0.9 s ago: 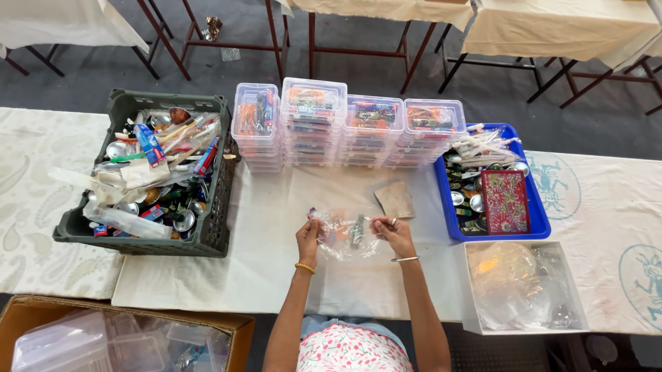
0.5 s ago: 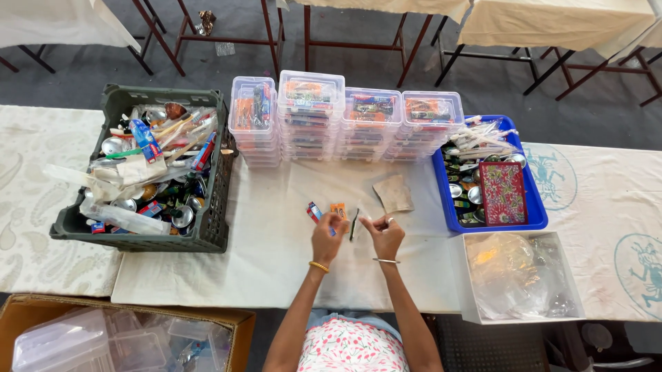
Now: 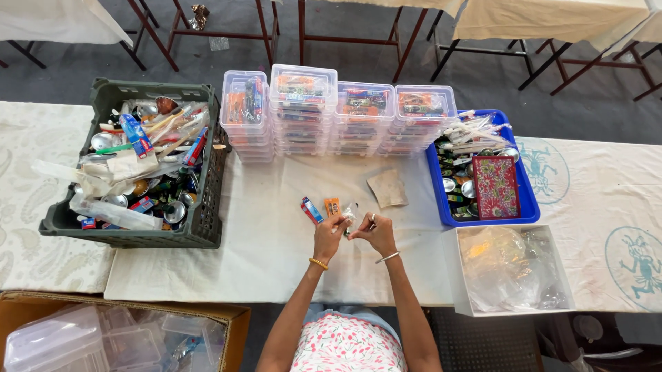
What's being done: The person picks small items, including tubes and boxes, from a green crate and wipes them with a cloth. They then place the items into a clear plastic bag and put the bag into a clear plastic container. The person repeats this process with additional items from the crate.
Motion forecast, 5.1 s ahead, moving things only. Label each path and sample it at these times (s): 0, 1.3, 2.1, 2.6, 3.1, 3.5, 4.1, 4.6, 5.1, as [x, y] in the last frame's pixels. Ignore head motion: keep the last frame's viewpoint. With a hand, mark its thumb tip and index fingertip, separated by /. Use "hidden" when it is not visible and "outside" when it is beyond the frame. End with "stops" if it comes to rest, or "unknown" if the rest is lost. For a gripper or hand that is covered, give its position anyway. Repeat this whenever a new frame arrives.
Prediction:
clear plastic bag: [352, 216] [366, 217] [337, 226] [280, 216] [271, 216] [300, 202] [316, 199] [348, 200] [349, 199]
blue and red toothpaste box: [312, 212] [312, 212] [312, 212] [312, 212] [317, 212] [345, 213] [312, 216] [333, 207] [336, 207]
left hand: [351, 221]/[347, 220] [361, 239]/[356, 239] [308, 213]/[340, 198] [272, 208]/[269, 198] [253, 211]/[264, 203] [276, 195]/[297, 188] [297, 194]/[324, 182] [325, 198]/[344, 190] [336, 200]/[340, 193]
right hand: [348, 234]/[365, 230] [358, 210]/[363, 197] [321, 236]/[323, 212] [323, 235]/[322, 229] [324, 230]/[327, 216] [361, 225]/[362, 219] [328, 229]/[336, 217] [335, 226]/[340, 210] [345, 229]/[345, 214]

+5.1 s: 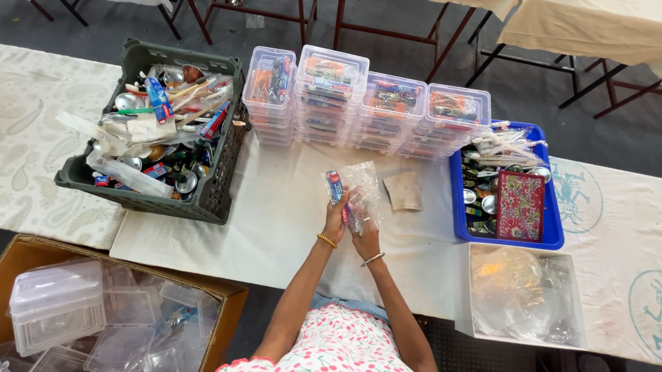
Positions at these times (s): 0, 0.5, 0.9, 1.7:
clear plastic bag: [358, 193] [325, 193] [318, 191] [327, 190]
blue and red toothpaste box: [340, 198] [303, 202] [297, 202] [310, 202]
orange sachet: [340, 207] [340, 207] [337, 207] [343, 226]
small dark green bottle: [358, 214] [359, 215] [362, 214] [388, 213]
left hand: [345, 192]/[349, 186] [307, 193]/[310, 188] [299, 193]/[301, 186] [309, 193]/[313, 186]
right hand: [349, 223]/[352, 208] [351, 217]/[352, 211] [336, 219]/[340, 213] [386, 208]/[387, 202]

